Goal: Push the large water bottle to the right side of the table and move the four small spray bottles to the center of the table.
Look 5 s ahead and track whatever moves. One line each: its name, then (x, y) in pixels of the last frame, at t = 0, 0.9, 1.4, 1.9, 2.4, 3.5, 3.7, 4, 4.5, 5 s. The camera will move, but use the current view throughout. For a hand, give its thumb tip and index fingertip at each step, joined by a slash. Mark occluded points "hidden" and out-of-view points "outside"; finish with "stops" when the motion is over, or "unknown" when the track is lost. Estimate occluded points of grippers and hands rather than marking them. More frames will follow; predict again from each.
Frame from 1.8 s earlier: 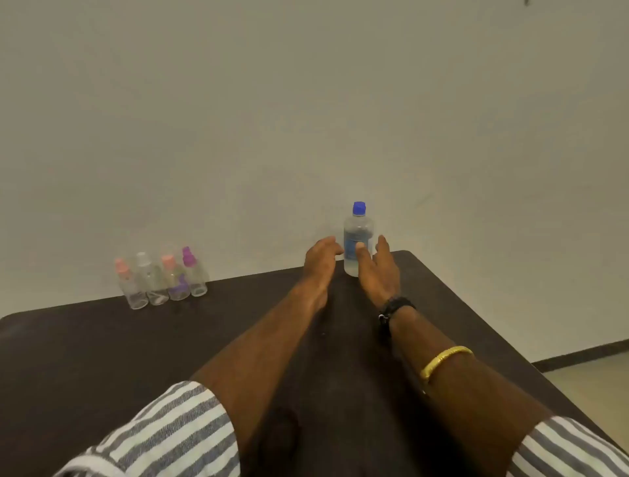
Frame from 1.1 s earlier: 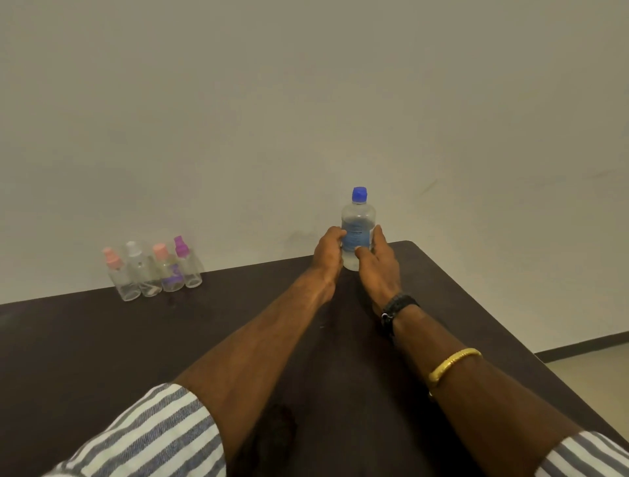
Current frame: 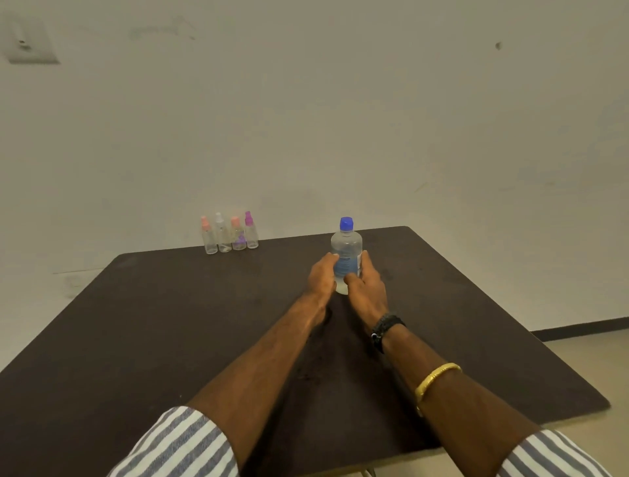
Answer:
small clear bottle for purple sprayer: (251, 234) (251, 234) (251, 234) (251, 234) (251, 234) (249, 243) (249, 251) (250, 271) (252, 283) (260, 284)
purple spray nozzle with tube: (249, 218) (249, 218) (249, 218) (249, 218) (249, 218) (248, 226) (248, 233) (249, 252) (250, 264) (260, 265)
small bottle with pink cap and purple label: (238, 234) (238, 234) (238, 234) (238, 234) (238, 234) (234, 240) (233, 250) (232, 270) (234, 282) (235, 283)
small spray bottle with white nozzle: (222, 234) (222, 234) (222, 234) (222, 234) (222, 234) (219, 242) (217, 249) (211, 271) (208, 285) (207, 289)
small spray bottle with pink nozzle: (208, 236) (208, 236) (208, 236) (208, 236) (208, 236) (205, 244) (201, 252) (194, 276) (190, 293) (183, 297)
left hand: (334, 259)/(345, 265) (319, 255)/(298, 234) (264, 255)/(238, 219) (237, 254)/(211, 224) (219, 245)/(185, 230) (226, 248)/(215, 242) (224, 256)/(213, 249) (219, 277)/(205, 270) (218, 296)/(203, 287) (216, 305)/(197, 291)
right hand: (349, 274)/(354, 252) (344, 256)/(359, 219) (269, 254)/(277, 209) (250, 249)/(254, 214) (238, 238)/(260, 218) (234, 243)/(241, 232) (233, 254)/(240, 240) (233, 275)/(240, 259) (237, 287)/(243, 271) (244, 291)/(253, 268)

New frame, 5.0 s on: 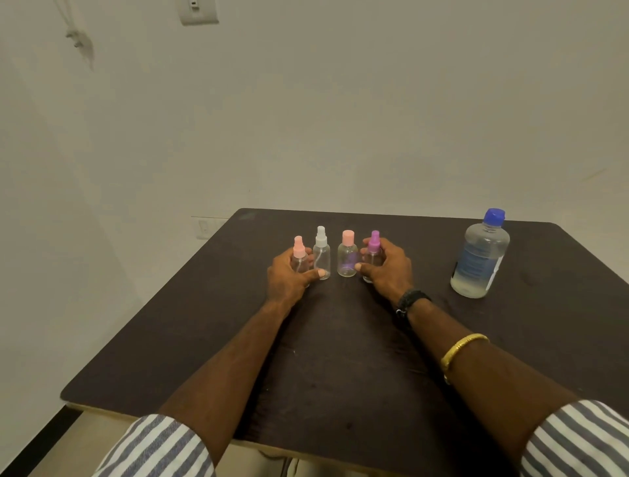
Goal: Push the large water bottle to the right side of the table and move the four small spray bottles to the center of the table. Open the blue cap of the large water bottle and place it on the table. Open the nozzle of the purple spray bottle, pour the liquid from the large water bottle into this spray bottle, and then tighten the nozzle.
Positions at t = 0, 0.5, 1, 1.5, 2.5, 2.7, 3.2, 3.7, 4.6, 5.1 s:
blue bottle cap: (494, 216) (494, 216) (494, 216) (494, 216) (499, 211) (517, 214) (528, 278) (508, 302) (510, 308) (510, 308)
left hand: (327, 274)/(309, 256) (323, 265)/(291, 239) (323, 227)/(300, 208) (398, 217)/(383, 200) (483, 238)/(476, 216) (478, 239)/(470, 218) (465, 273)/(456, 251) (462, 287)/(452, 264) (401, 267)/(393, 260) (376, 267)/(361, 245)
right hand: (356, 265)/(366, 244) (359, 266)/(377, 238) (370, 254)/(393, 223) (415, 231)/(435, 206) (492, 214)/(506, 198) (505, 219)/(527, 206) (516, 280)/(524, 264) (503, 302)/(502, 297) (413, 268)/(415, 265) (393, 258)/(392, 241)

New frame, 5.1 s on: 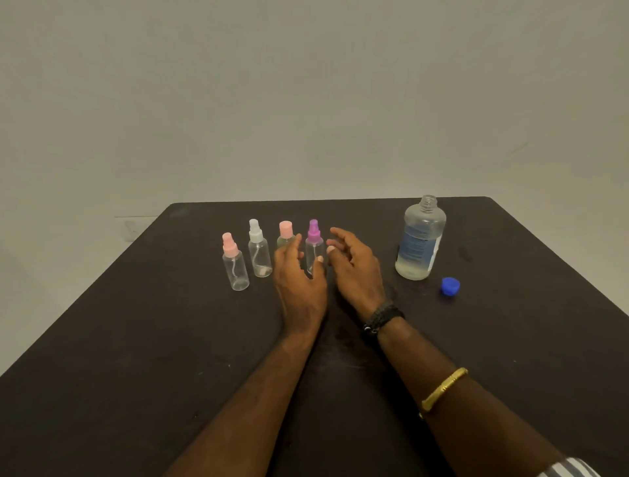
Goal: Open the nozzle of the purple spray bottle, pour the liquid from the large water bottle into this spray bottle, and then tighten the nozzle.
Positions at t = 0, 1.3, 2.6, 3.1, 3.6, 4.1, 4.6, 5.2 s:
large clear water bottle with blue label: (421, 240) (421, 240) (421, 240) (421, 240) (421, 240) (421, 240) (421, 230) (404, 224)
small clear bottle for purple sprayer: (314, 253) (344, 270) (343, 264) (330, 260) (344, 264) (348, 265) stops
purple spray nozzle with tube: (313, 231) (345, 238) (372, 217) (392, 233) (384, 256) (377, 277) stops
left hand: (318, 258)/(300, 235) (349, 265)/(341, 252) (350, 265)/(344, 246) (338, 257)/(324, 243) (351, 263)/(336, 247) (355, 265)/(340, 248) (355, 266)/(341, 247) (359, 262)/(344, 241)
right hand: (334, 247)/(334, 228) (341, 243)/(344, 222) (360, 219)/(371, 196) (373, 228)/(384, 227) (366, 265)/(377, 266) (369, 247)/(380, 247) (400, 226)/(451, 200) (386, 240)/(415, 202)

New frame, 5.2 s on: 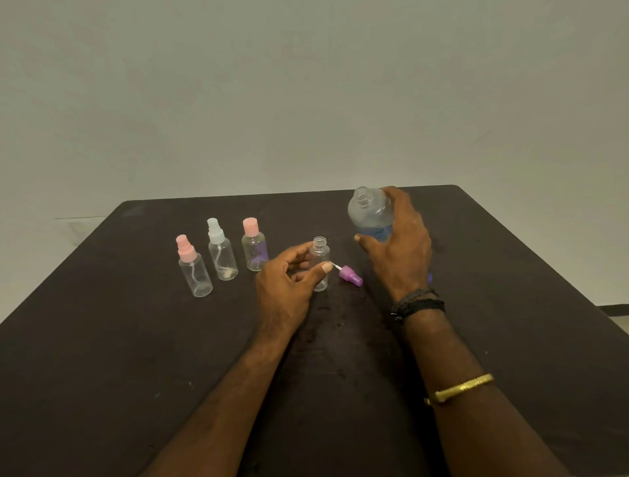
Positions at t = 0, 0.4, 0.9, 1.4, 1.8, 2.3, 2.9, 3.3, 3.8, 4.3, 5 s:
large clear water bottle with blue label: (374, 218) (353, 222) (351, 222) (349, 221) (349, 221) (348, 222) (346, 222) (346, 221) (347, 221) (346, 223) (340, 224)
right hand: (356, 236)/(384, 194) (359, 235)/(359, 196) (365, 231)/(353, 195) (371, 235)/(353, 194) stops

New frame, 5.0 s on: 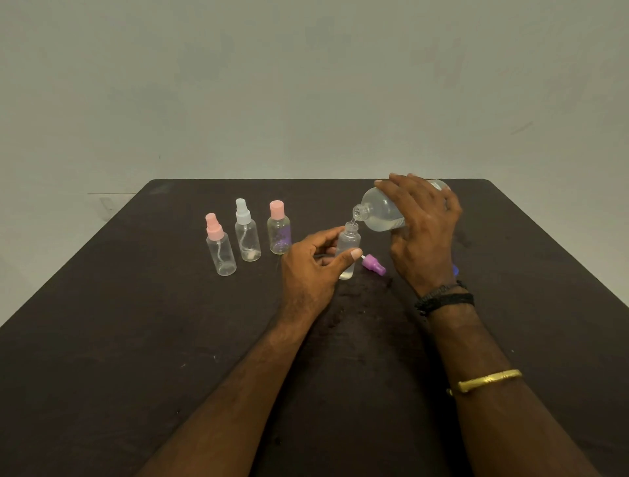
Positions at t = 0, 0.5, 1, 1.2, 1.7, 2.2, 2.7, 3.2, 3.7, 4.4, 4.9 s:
large clear water bottle with blue label: (391, 207) (393, 204) (407, 217) (411, 220) (412, 212) stops
small clear bottle for purple sprayer: (348, 250) (346, 246) (347, 247) (348, 248) (353, 251) (351, 253) (350, 253) (348, 253) (354, 255) (357, 260) (356, 260)
purple spray nozzle with tube: (374, 265) (374, 265) (374, 265) (374, 265) (374, 265) (374, 264) (395, 224) (403, 221) (373, 221) (365, 231) (365, 230)
left hand: (357, 249)/(341, 225) (353, 244)/(337, 222) (354, 248)/(337, 224) (355, 248)/(339, 225) (360, 252)/(346, 227) (359, 253)/(345, 230) (358, 253)/(345, 231) (358, 252)/(344, 231) (364, 255)/(350, 232) (367, 258)/(356, 234) (367, 256)/(357, 234)
right hand: (398, 226)/(383, 183) (380, 222)/(405, 173) (381, 221)/(420, 189) (382, 223)/(421, 194) (401, 236)/(451, 218) (368, 261)/(377, 256) (394, 226)/(394, 214) (404, 226)/(404, 211) (377, 223)/(373, 200) (368, 241)/(368, 205) (362, 240)/(373, 200)

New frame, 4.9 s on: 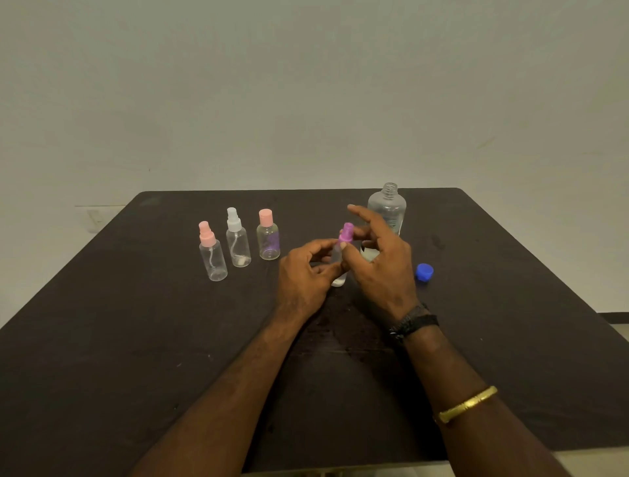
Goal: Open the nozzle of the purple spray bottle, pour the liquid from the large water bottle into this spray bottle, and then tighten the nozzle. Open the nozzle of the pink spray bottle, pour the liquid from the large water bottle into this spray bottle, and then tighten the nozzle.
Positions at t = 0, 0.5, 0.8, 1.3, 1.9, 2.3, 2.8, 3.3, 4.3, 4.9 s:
small clear bottle for purple sprayer: (339, 262) (338, 265) (338, 264) (338, 264) (338, 266) (329, 254) (305, 233) (302, 236) hidden (305, 228)
purple spray nozzle with tube: (346, 233) (346, 236) (345, 236) (345, 235) (344, 235) (336, 225) (308, 206) (304, 210) hidden (305, 212)
small bottle with pink cap and purple label: (268, 235) (268, 235) (268, 235) (268, 235) (268, 235) (268, 235) (268, 235) (268, 235) (265, 221) (328, 243)
left hand: (349, 257)/(339, 237) (348, 258)/(340, 240) (348, 258)/(337, 239) (348, 256)/(339, 238) (348, 259)/(337, 240) (337, 252)/(323, 230) (302, 243)/(290, 235) (295, 239)/(285, 232) (271, 234)/(265, 227) (338, 253)/(319, 224)
right hand: (344, 242)/(352, 206) (338, 243)/(355, 206) (342, 240)/(355, 202) (339, 243)/(351, 209) (339, 244)/(353, 221) (330, 234)/(342, 214) (304, 211)/(313, 195) (298, 220)/(311, 198) (264, 211)/(271, 198) (333, 219)/(343, 206)

